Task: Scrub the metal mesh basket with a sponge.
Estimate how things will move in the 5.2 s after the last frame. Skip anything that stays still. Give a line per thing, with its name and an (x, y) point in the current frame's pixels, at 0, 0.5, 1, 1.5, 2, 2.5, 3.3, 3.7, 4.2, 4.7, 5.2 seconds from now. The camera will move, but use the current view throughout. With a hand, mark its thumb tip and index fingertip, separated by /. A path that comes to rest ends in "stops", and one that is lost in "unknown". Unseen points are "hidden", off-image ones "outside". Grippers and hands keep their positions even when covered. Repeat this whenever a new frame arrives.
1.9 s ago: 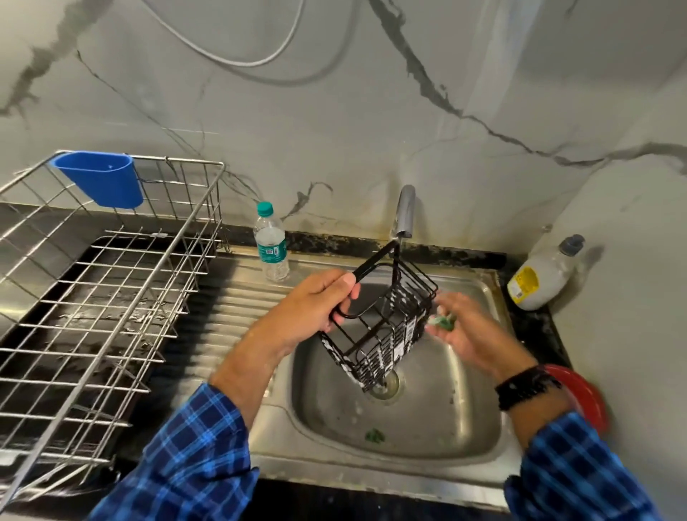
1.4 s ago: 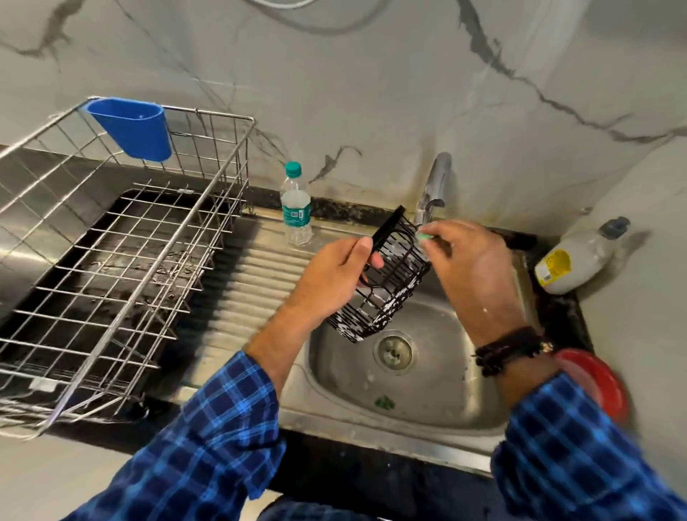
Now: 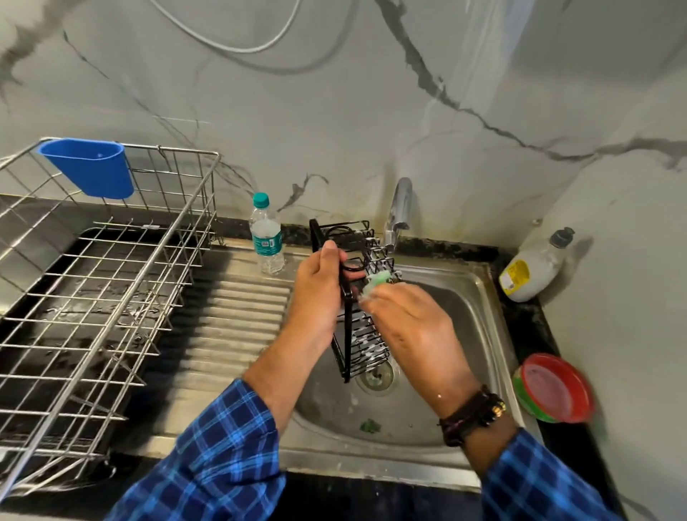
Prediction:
black wire mesh basket: (354, 299) (364, 289) (369, 298) (385, 334) (375, 324) (389, 306) (424, 297) (403, 302) (420, 293) (411, 292) (423, 288)
small green sponge: (377, 283) (386, 292) (403, 286) (405, 287) hidden hidden hidden (435, 330) (366, 294) (421, 270) (374, 270)
left hand: (333, 242)/(354, 258) (331, 246)/(349, 255) (336, 269)/(345, 266) (361, 290)/(376, 292) (346, 284)/(348, 308) (302, 272)/(316, 307) (342, 269)/(347, 308) (320, 267)/(333, 301) (327, 273)/(342, 305) (322, 273)/(334, 306) (328, 268)/(342, 304)
right hand: (373, 309)/(367, 302) (397, 311)/(390, 306) (402, 302)/(393, 276) (407, 284)/(407, 269) (391, 287)/(381, 270) (431, 329)/(426, 328) (449, 324)/(447, 321) (439, 312)/(440, 316) (365, 299)/(361, 290) (419, 274)/(427, 264) (366, 273)/(368, 261)

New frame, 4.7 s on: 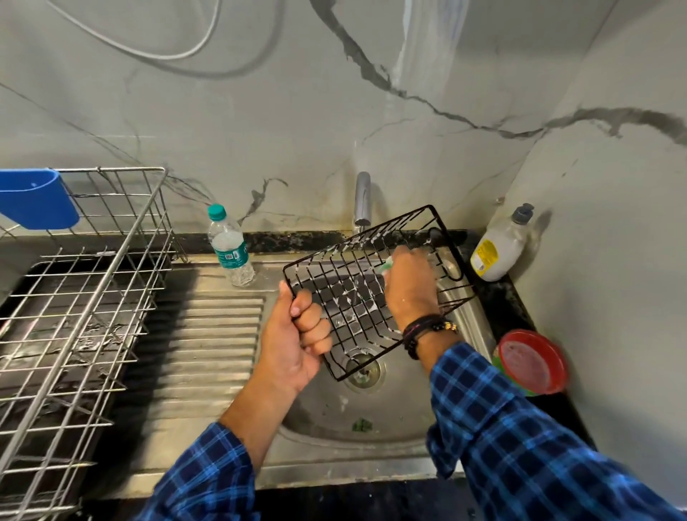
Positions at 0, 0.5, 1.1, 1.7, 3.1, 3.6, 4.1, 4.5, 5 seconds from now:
black wire mesh basket: (376, 290) (386, 284) (382, 292) (395, 279) (401, 282) (383, 273) (389, 267) stops
small green sponge: (388, 264) (339, 271) (408, 251) hidden hidden (421, 293) (358, 314) (348, 310) (336, 307)
left hand: (283, 282)/(297, 315) (288, 276)/(305, 312) (291, 275)/(304, 310) (289, 270)/(302, 304) (329, 268)/(332, 311) (303, 262)/(310, 305) (305, 257)/(313, 302) (308, 246)/(317, 294) (297, 249)/(306, 295)
right hand: (386, 268)/(393, 258) (332, 275)/(332, 262) (419, 249)/(417, 243) (329, 296)/(322, 299) (411, 308)/(403, 312) (435, 297)/(424, 292) (368, 318)/(363, 319) (343, 306)/(335, 307) (321, 314)/(317, 309)

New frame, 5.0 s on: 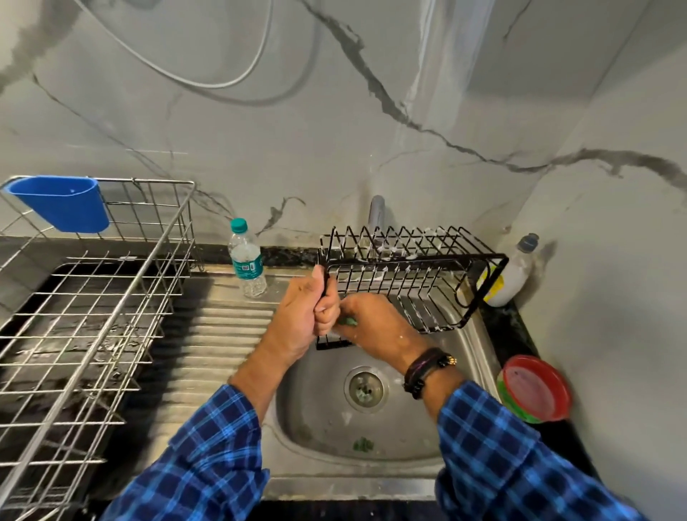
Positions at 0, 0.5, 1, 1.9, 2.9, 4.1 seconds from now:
black wire mesh basket: (408, 281) (406, 289) (395, 282) (391, 291) (396, 282) (382, 284)
small green sponge: (349, 320) (351, 293) (353, 259) (432, 236) (406, 245) (445, 250)
left hand: (321, 262)/(325, 306) (313, 267)/(324, 310) (307, 266)/(320, 309) (299, 269)/(313, 309) (300, 261)/(313, 302) (296, 261)/(301, 303)
right hand: (334, 326)/(330, 322) (388, 258)/(387, 241) (361, 264)/(362, 254) (483, 215)/(465, 214) (405, 244)/(405, 232) (450, 253)/(451, 238)

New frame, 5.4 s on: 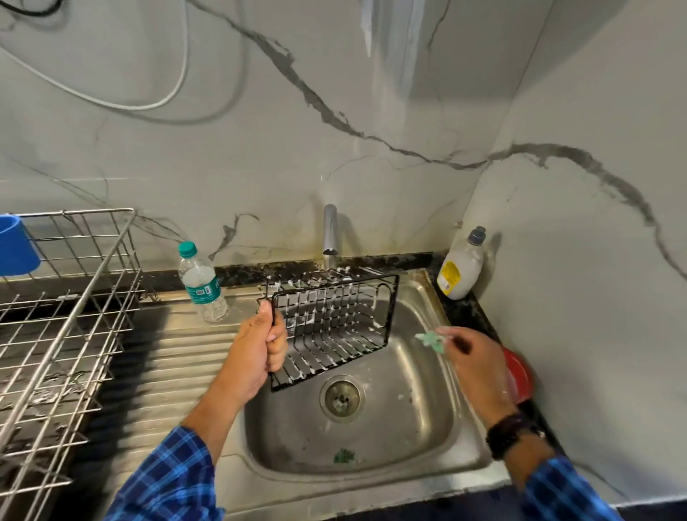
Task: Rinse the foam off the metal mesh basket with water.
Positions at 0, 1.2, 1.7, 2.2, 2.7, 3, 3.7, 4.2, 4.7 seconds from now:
black wire mesh basket: (328, 322) (341, 308) (347, 314) (337, 309) (347, 309) (344, 306) (308, 314) (299, 312) (282, 302)
small green sponge: (432, 341) (496, 384) stops
left hand: (266, 300)/(271, 340) (267, 288)/(274, 315) (285, 285)/(283, 308) (274, 286)/(289, 304) (287, 279)/(291, 303) (283, 284)/(289, 308) (240, 300)/(247, 322) (242, 292)/(243, 326) (224, 287)/(229, 321)
right hand: (443, 339)/(436, 332) (350, 297)/(346, 293) (333, 310)/(357, 290) (332, 293)/(342, 298) (318, 282)/(316, 299) (327, 307)/(334, 292) (318, 295)/(319, 285) (322, 301)/(325, 303) (317, 298)/(315, 303)

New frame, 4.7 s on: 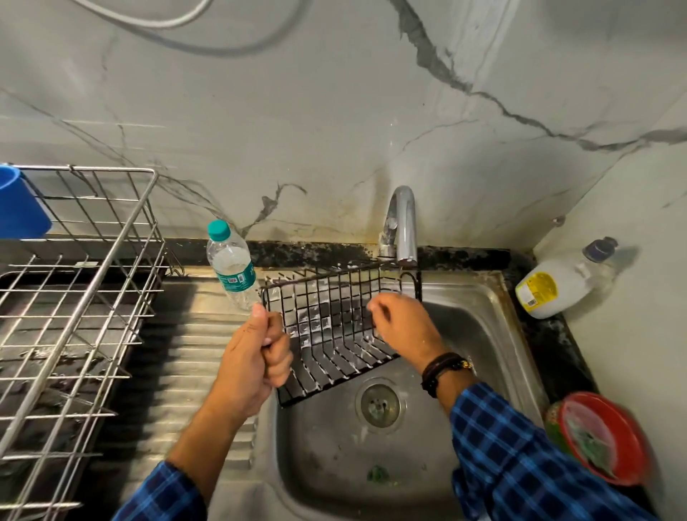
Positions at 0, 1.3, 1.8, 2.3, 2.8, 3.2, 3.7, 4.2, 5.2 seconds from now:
black wire mesh basket: (339, 329) (352, 318) (359, 305) (383, 291) (391, 283) (389, 269) (382, 262) (393, 265) (428, 261)
left hand: (265, 305)/(268, 345) (301, 329)/(297, 367) (304, 308)/(308, 345) (324, 289)/(323, 334) (323, 287)/(326, 328) (318, 265)/(324, 309) (310, 253)/(317, 292) (324, 260)/(330, 293) (354, 245)/(359, 280)
right hand: (371, 304)/(368, 308) (385, 320)/(384, 321) (351, 321)/(384, 295) (369, 339)/(382, 298) (356, 337)/(357, 305) (332, 323)/(350, 288) (369, 332)/(395, 300) (351, 352)/(373, 308) (375, 345)/(382, 305)

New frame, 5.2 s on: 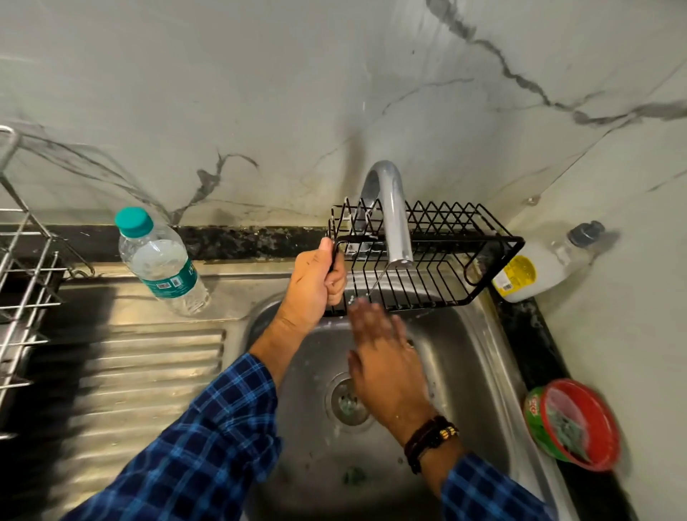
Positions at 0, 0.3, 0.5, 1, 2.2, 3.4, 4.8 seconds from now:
black wire mesh basket: (419, 256) (416, 254) (391, 261) (383, 296) (406, 325) (432, 308) (424, 318)
left hand: (327, 237)/(335, 281) (329, 236)/(332, 282) (304, 243)/(309, 291) (277, 273)/(288, 323) (304, 284)/(306, 323) (326, 280)/(329, 318) (320, 292)/(325, 329)
right hand: (351, 348)/(357, 302) (323, 356)/(328, 308) (386, 319)/(403, 286) (323, 345)/(311, 319) (360, 281)/(351, 288) (369, 333)/(357, 338) (375, 345)/(344, 316)

